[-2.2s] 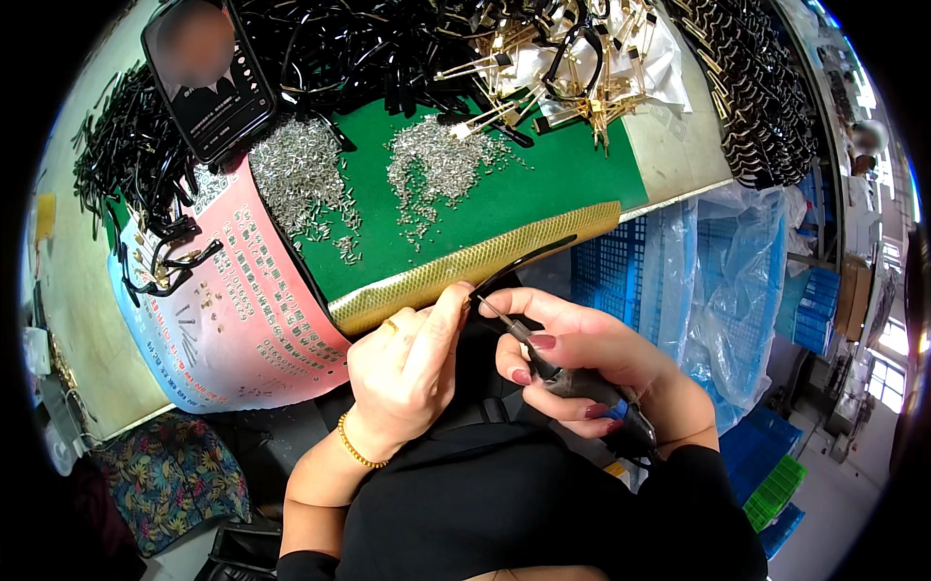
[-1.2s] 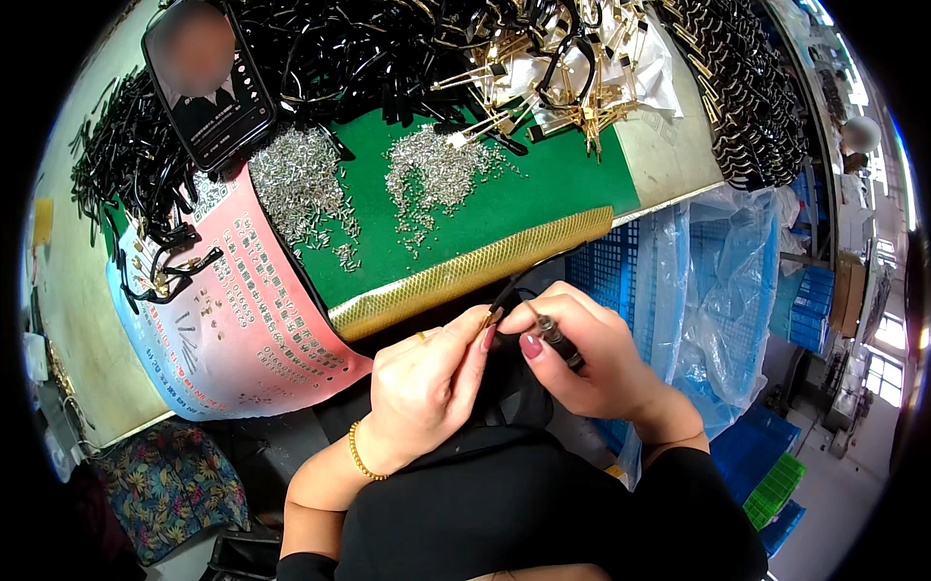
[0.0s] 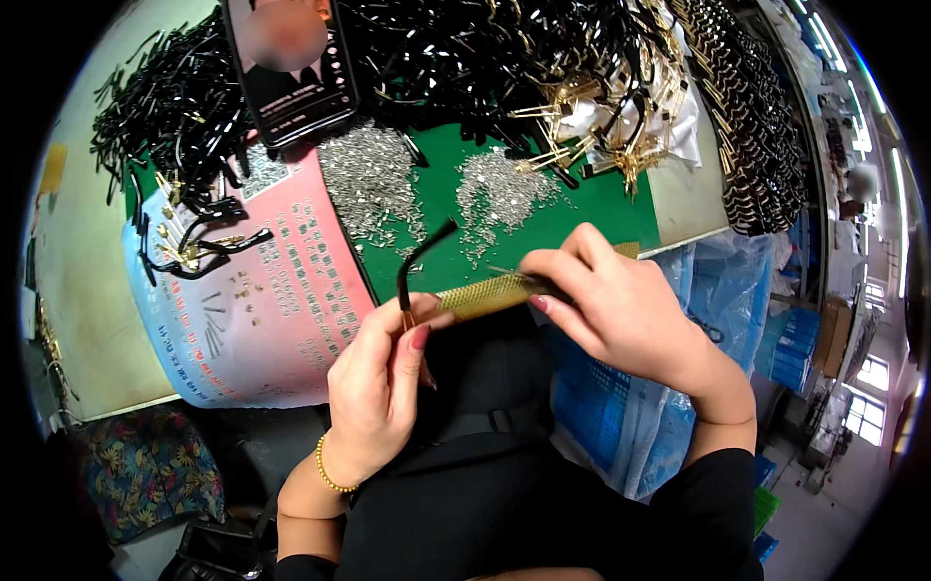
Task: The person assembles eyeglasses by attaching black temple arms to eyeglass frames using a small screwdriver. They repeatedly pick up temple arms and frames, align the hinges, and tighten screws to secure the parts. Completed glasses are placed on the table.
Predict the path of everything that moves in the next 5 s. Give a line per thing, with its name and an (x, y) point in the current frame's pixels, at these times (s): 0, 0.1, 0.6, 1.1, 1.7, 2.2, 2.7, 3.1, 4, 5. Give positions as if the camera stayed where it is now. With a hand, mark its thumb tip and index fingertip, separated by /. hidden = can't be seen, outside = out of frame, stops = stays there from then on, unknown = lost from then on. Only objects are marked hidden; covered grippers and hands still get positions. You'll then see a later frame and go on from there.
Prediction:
small black electric screwdriver: (553, 289) (555, 294) (555, 294) (528, 331) (516, 327) (269, 247) (463, 264) (509, 330) (512, 371) (528, 269)
black and gold temple arm: (406, 269) (412, 257) (415, 239) (421, 239) (460, 263) (161, 327) (243, 385) (349, 436) hidden (438, 394)
black curved temple tip: hidden hidden hidden hidden hidden (194, 234) (342, 253) (425, 332) (452, 376) (456, 223)
gold metal temple piece: hidden hidden hidden hidden hidden hidden (199, 219) (377, 339) (424, 378) (448, 292)
left hand: (418, 328)/(422, 296) (429, 324)/(433, 291) (434, 305)/(438, 270) (418, 304)/(421, 286) (433, 310)/(432, 279) (152, 294)/(145, 280) (179, 248)/(183, 218) (364, 361)/(355, 337) (394, 380)/(397, 367) (455, 310)/(458, 289)
right hand: (548, 302)/(529, 267) (548, 303)/(518, 268) (551, 297)/(510, 264) (480, 329)/(444, 284) (486, 351)/(471, 278) (272, 269)/(241, 248) (392, 281)/(365, 249) (467, 360)/(400, 313) (481, 388)/(424, 361) (539, 275)/(494, 236)

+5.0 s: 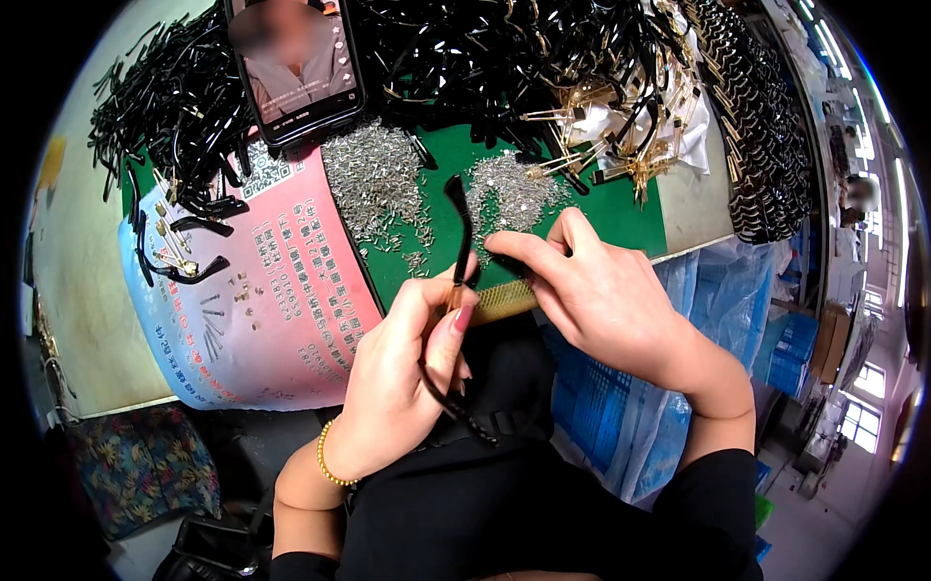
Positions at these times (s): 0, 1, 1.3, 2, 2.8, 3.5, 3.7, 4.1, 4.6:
small black electric screwdriver: (535, 273) (525, 327) (511, 328) (685, 185) (533, 280) (514, 293) (460, 303) (455, 297) (455, 298)
black and gold temple arm: (444, 399) (443, 385) (428, 384) (226, 407) (240, 385) (306, 280) (314, 270) (321, 277) (314, 284)
black curved temple tip: (465, 227) (434, 218) (448, 241) (146, 301) (178, 263) (246, 230) (261, 226) (265, 238) (280, 240)
gold metal temple piece: (455, 296) (412, 282) (414, 291) (204, 296) (248, 272) (309, 260) (321, 261) (327, 264) (335, 266)
black eyeglass frame front: (643, 105) (643, 105) hidden hidden (310, 328) (344, 388) (354, 386) stops
left hand: (462, 315)/(465, 293) (410, 309)/(409, 269) (405, 306)/(413, 269) (226, 301)/(222, 262) (261, 280)/(281, 252) (308, 281)/(317, 259) (320, 278)/(324, 248) (323, 281)/(333, 260) (329, 298)/(334, 272)
right hand: (546, 280)/(503, 240) (476, 325)/(444, 272) (478, 341)/(470, 257) (668, 167)/(672, 163) (511, 302)/(462, 263) (502, 325)/(417, 278) (464, 331)/(372, 301) (461, 323)/(378, 297) (459, 323)/(381, 300)

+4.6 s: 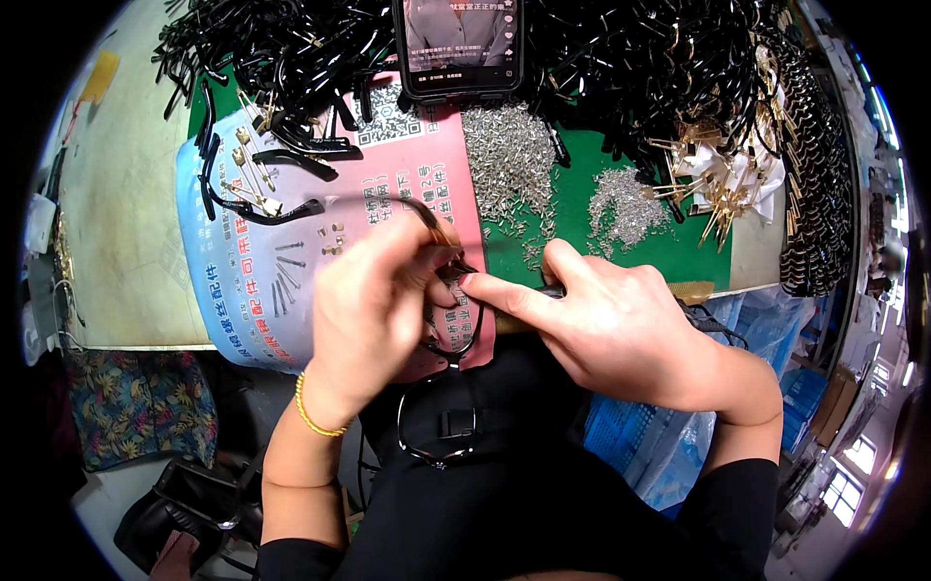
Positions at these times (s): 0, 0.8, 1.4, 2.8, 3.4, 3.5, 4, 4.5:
small black electric screwdriver: (559, 293) (559, 290) (559, 291) (549, 281) (560, 324) (558, 324) (555, 329) (553, 333)
black and gold temple arm: (420, 252) (408, 261) (438, 290) (523, 320) (421, 235) (406, 238) (429, 300) (431, 302)
black curved temple tip: (386, 198) (324, 216) (345, 278) (496, 256) (351, 206) (325, 212) (330, 276) (330, 264)
gold metal temple piece: (441, 238) (416, 233) (440, 250) hidden (420, 227) (412, 229) (423, 254) (423, 253)
left hand: (425, 270)/(441, 244) (416, 241)/(416, 233) (409, 284)/(447, 244) (433, 267)/(473, 245) (422, 239)/(427, 230) (416, 246)/(423, 238) (399, 278)/(421, 253) (404, 282)/(429, 258)
right hand: (554, 318)/(486, 283) (551, 319)/(482, 280) (553, 317)/(486, 276) (545, 316)/(484, 278) (553, 356)/(478, 338) (551, 356)/(477, 335) (544, 354)/(477, 329) (544, 355)/(477, 325)

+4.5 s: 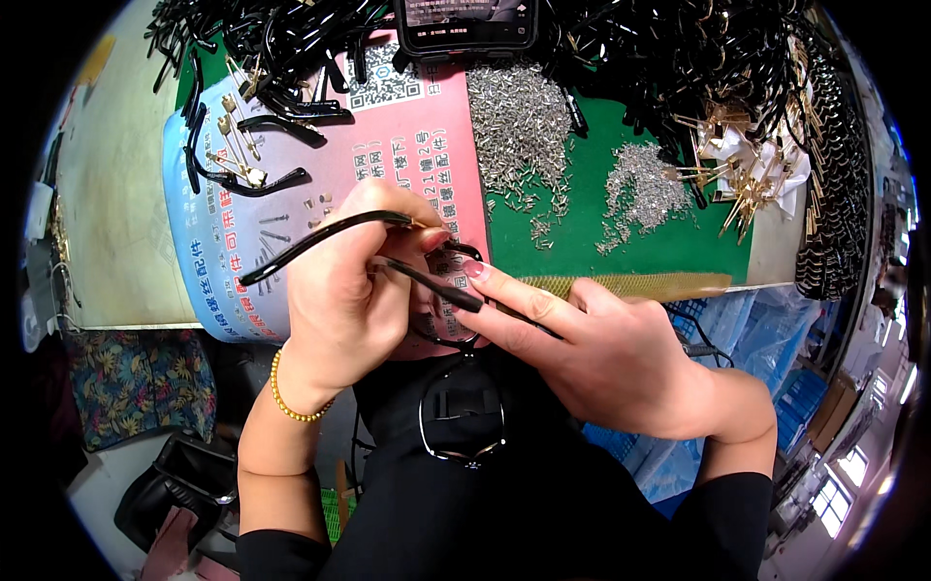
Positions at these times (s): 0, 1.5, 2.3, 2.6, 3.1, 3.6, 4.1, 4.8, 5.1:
small black electric screwdriver: (560, 320) (567, 270) (555, 269) (559, 262) (566, 251) (569, 247) (587, 260) (586, 247) (590, 256)
black and gold temple arm: (428, 280) (465, 211) (442, 187) (478, 223) (464, 186) (459, 178) (443, 171) (429, 180) (431, 182)
black curved temple tip: (317, 237) (406, 187) (354, 166) (420, 253) (408, 164) (415, 125) (392, 119) (352, 152) (355, 157)
gold metal temple piece: (420, 227) hidden (424, 212) (428, 211) (436, 210) (444, 208) (433, 201) (418, 213) (420, 214)
black eyeglass frame front: (467, 350) (456, 356) (448, 362) stops
left hand: (399, 258)/(427, 232) (418, 244)/(428, 225) (432, 232)/(432, 202) (433, 247)/(446, 226) (431, 237)/(429, 220) (433, 230)/(429, 216) (423, 233)/(428, 217) (416, 231)/(420, 218) (414, 230)/(419, 219)
right hand: (549, 343)/(478, 308) (559, 294)/(491, 255) (544, 289)/(472, 254) (542, 283)/(481, 256) (552, 269)/(475, 249) (516, 281)/(487, 229) (501, 272)/(495, 217) (511, 263)/(505, 213) (518, 258)/(514, 212)

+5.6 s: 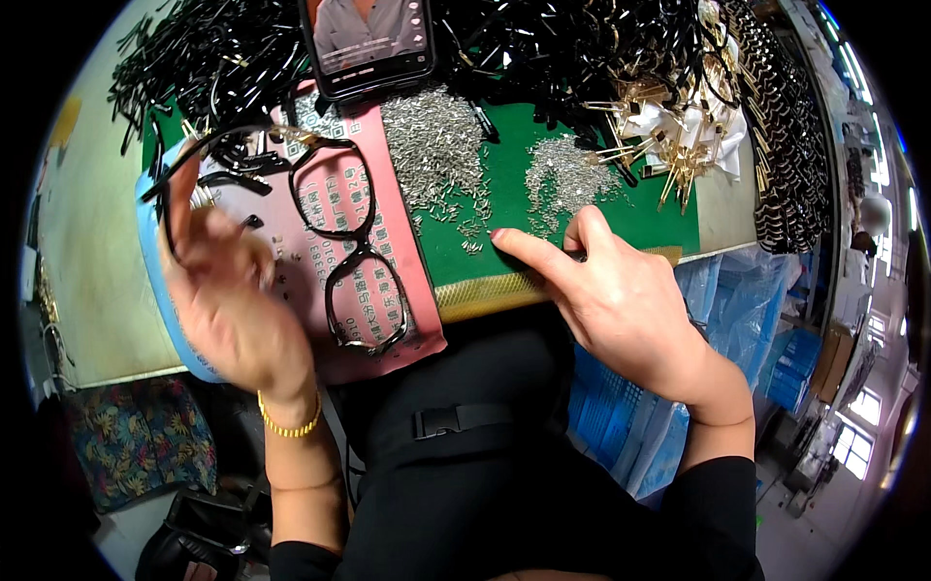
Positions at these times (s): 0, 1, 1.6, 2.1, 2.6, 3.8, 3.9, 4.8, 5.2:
small black electric screwdriver: (585, 261) (550, 300) (543, 288) (543, 287) (555, 270) (573, 100) (576, 98) (675, 277) (644, 289)
black and gold temple arm: (163, 203) (356, 358) (333, 357) (333, 416) (317, 417) (82, 289) stops
black curved temple tip: (196, 147) (179, 156) (176, 214) (170, 195) (183, 216) (95, 215) stops
gold metal temple piece: (288, 134) (280, 108) (279, 118) (290, 107) (296, 110) (107, 244) stops
black eyeglass frame front: (354, 244) (347, 211) (349, 218) (347, 216) (358, 216) (106, 321) stops
black curved temple tip: hidden hidden hidden hidden hidden hidden hidden (633, 236) (594, 275)
left hand: (166, 261)/(191, 163) (382, 342)/(356, 341) (353, 340)/(351, 330) (370, 340)/(359, 326) (368, 328)/(356, 328) (190, 159)/(179, 154) (203, 139)/(190, 125) (215, 151)/(204, 131) (187, 166)/(194, 135)
right hand: (574, 281)/(513, 234) (493, 330)/(415, 296) (489, 329)/(409, 305) (479, 325)/(402, 300) (438, 313)/(400, 286) (561, 97)/(585, 102) (562, 93)/(584, 99) (625, 282)/(624, 263) (589, 307)/(598, 271)

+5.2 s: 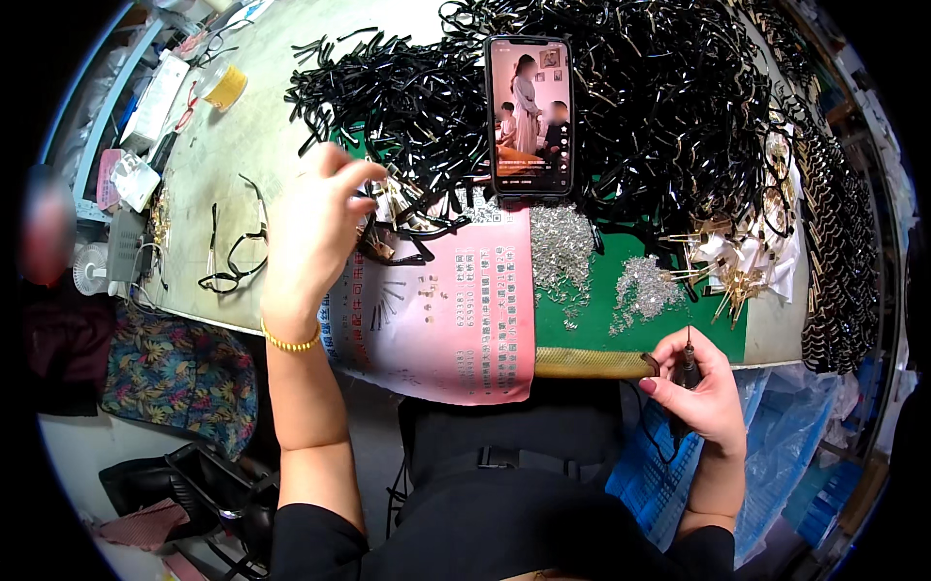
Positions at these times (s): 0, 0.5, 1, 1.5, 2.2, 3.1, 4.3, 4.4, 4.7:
small black electric screwdriver: (685, 378) (658, 377) (663, 401) (652, 361) (654, 359) (631, 384) (469, 250) (478, 250) (608, 346)
black curved temple tip: (650, 362) (606, 362) (609, 382) (587, 322) (572, 291) (578, 281) hidden hidden hidden
gold metal temple piece: (367, 192) (485, 259) (573, 378) (540, 356) (539, 342) (547, 332) hidden hidden hidden
black curved temple tip: hidden hidden (462, 231) (462, 231) (462, 231) (462, 231) (447, 251) (457, 256) (566, 342)
left hand: (365, 194)/(378, 174) (467, 283)/(481, 256) (553, 391)/(582, 374) (539, 364)/(549, 355) (543, 347)/(547, 341) (548, 343)/(558, 334) (371, 202)/(377, 187) (374, 192)/(381, 177) (382, 173)/(390, 160)
right hand: (641, 386)/(654, 360) (612, 378)/(609, 354) (618, 402)/(624, 388) (651, 377)/(647, 338) (653, 365)/(632, 328) (602, 371)/(574, 334) (473, 266)/(477, 243) (483, 272)/(487, 248) (572, 361)/(574, 324)

